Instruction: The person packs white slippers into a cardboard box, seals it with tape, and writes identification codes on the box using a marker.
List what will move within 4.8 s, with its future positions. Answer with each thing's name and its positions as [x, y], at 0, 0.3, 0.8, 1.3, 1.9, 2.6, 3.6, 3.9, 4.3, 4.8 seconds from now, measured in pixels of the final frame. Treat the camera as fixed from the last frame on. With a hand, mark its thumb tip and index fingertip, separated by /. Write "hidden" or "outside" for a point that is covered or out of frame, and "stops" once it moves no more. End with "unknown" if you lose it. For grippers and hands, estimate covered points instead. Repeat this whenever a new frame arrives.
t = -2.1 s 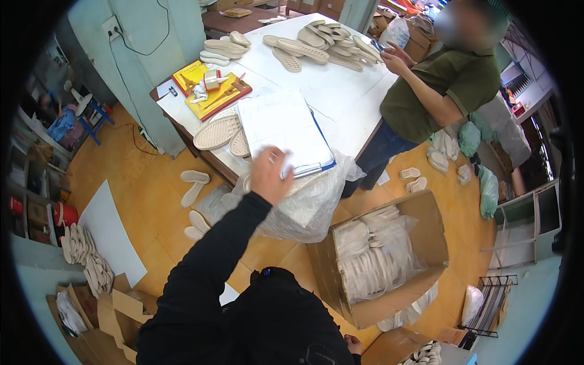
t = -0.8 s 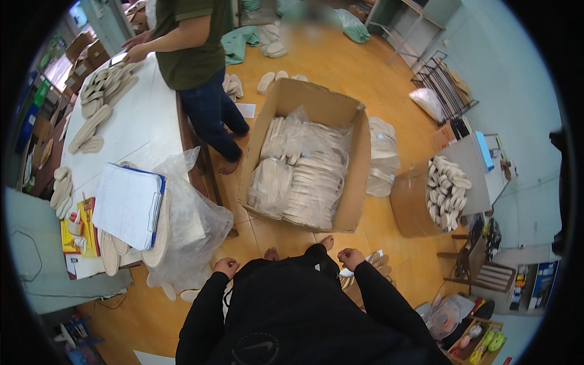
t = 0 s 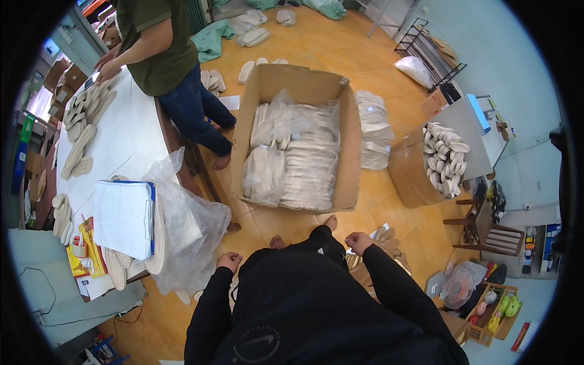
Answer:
left hand: [241, 256]/[237, 256] [244, 261]/[239, 262] [244, 260]/[240, 259] [243, 260]/[239, 259] [250, 255]/[245, 256] [252, 247]/[247, 252] [236, 266]/[230, 269] [234, 262]/[227, 262] [235, 274]/[234, 276] [248, 282]/[246, 288]
right hand: [345, 241]/[347, 242] [347, 242]/[349, 243] [346, 242]/[347, 243] [347, 241]/[349, 242] [350, 230]/[351, 231] [349, 225]/[353, 219] [330, 264]/[330, 257] [330, 259]/[327, 253] [335, 258]/[335, 256] [346, 244]/[346, 244]

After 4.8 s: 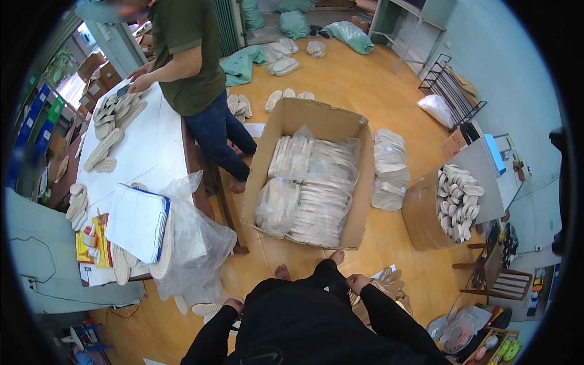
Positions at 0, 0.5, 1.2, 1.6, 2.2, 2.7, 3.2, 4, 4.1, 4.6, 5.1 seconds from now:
red tape dispenser: [89, 236] [89, 236] [89, 236] [89, 236] [89, 237] [100, 239] [99, 222] [277, 280] [306, 260] [368, 281] [347, 271]
left hand: [246, 303]/[243, 309] [251, 299]/[250, 304] [259, 302]/[257, 303] [208, 313]/[213, 314] [92, 231]/[91, 244] [102, 254]/[106, 252] [111, 252]/[108, 249] [131, 223]/[140, 215] [204, 234]/[215, 230] [316, 269]/[310, 260] [326, 259]/[322, 254]
right hand: [347, 281]/[348, 281] [346, 279]/[349, 278] [342, 250]/[345, 250] [323, 225]/[326, 226] [321, 258]/[323, 257] [118, 230]/[120, 228] [110, 225]/[96, 209] [277, 264]/[252, 243] [312, 270]/[312, 249] [376, 279]/[369, 277] [346, 263]/[341, 267]

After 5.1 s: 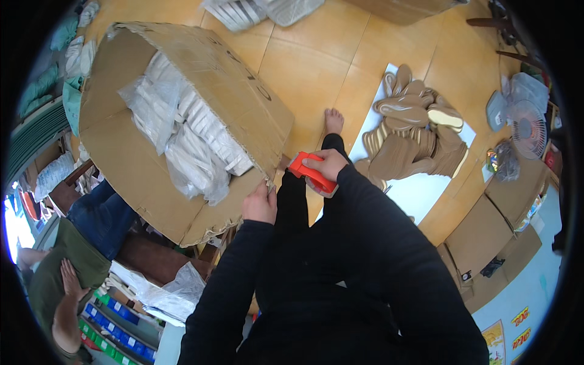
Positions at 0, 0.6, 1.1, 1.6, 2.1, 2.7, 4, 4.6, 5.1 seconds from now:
red tape dispenser: [313, 173] [297, 171] [293, 158] [322, 151] [320, 144] [358, 120] [297, 150] [284, 153] outside
left hand: [272, 192]/[265, 185] [276, 199]/[270, 207] [281, 192]/[274, 201] [286, 192]/[275, 187] [286, 200]/[275, 183] [290, 189]/[278, 178] [266, 185]/[268, 190] [267, 176]/[277, 181] [282, 134]/[283, 141]
right hand: [305, 162]/[306, 165] [280, 165]/[297, 159] [311, 179]/[283, 177] [336, 170]/[307, 145] [336, 159]/[305, 155] [359, 145]/[335, 126] [322, 162]/[293, 166] [301, 170]/[284, 168] outside

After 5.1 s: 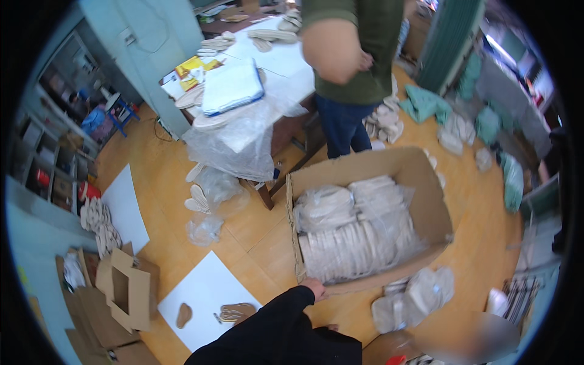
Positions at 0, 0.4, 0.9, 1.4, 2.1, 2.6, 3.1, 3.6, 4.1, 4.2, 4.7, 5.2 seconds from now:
red tape dispenser: [396, 360] [405, 333] [421, 326] [439, 317] [452, 285] [450, 287] [452, 276] [454, 267] [448, 259] [445, 257] [438, 262] [438, 255]
left hand: [326, 297]/[319, 293] [320, 294]/[317, 294] [322, 295]/[319, 295] [327, 293]/[323, 291] [322, 291]/[318, 290] [332, 297]/[330, 290] [342, 285]/[338, 281] [418, 266]/[409, 255] [413, 273]/[408, 268] [411, 274]/[406, 269] [409, 275]/[403, 270] [398, 270]/[399, 265]
right hand: outside/[399, 361] [399, 340]/[405, 335] [429, 326]/[428, 322] [429, 306]/[426, 304] [447, 289]/[450, 278] [445, 291]/[454, 278] [443, 311]/[448, 304] [452, 276]/[460, 259] [447, 268]/[447, 250] [443, 267]/[444, 249] [432, 268]/[439, 254] [430, 261]/[437, 245]

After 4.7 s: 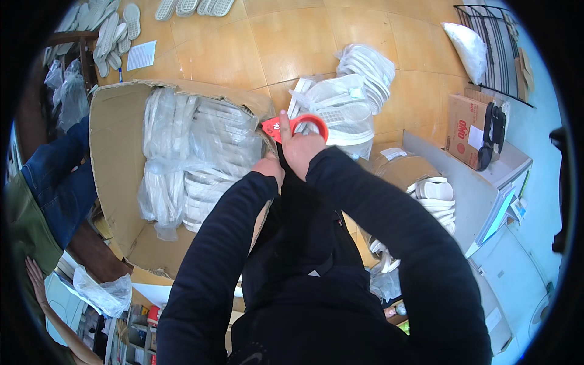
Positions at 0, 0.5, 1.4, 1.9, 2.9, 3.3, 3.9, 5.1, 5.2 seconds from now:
red tape dispenser: [296, 129] [283, 124] [295, 130] [368, 162] [410, 90] outside [320, 140] [288, 153] [285, 158]
left hand: [279, 166]/[269, 162] [269, 159]/[267, 146] [272, 164]/[263, 153] [259, 156]/[256, 137] [243, 179]/[235, 173] [294, 127]/[262, 124] [265, 141]/[269, 145] [257, 132]/[254, 140] [262, 133]/[256, 138]
right hand: [290, 150]/[285, 115] [278, 143]/[262, 119] [288, 143]/[280, 115] [354, 170]/[371, 153] [394, 92]/[416, 71] outside [311, 140]/[306, 141] [271, 147]/[274, 154] [266, 155]/[268, 159]

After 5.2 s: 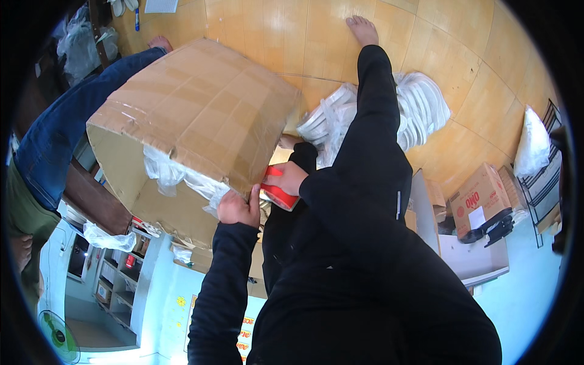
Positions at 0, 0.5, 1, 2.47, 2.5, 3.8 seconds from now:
red tape dispenser: [279, 186] [298, 171] [292, 178] [395, 38] [397, 35] [117, 73]
left hand: [256, 191]/[251, 189] [246, 187]/[238, 184] [235, 198]/[231, 193] [247, 117]/[255, 127] [248, 116]/[256, 126] [149, 129]/[161, 131]
right hand: [263, 182]/[265, 178] [284, 160]/[293, 164] [280, 166]/[289, 168] [391, 55]/[367, 9] [397, 52]/[369, 5] [138, 64]/[105, 82]

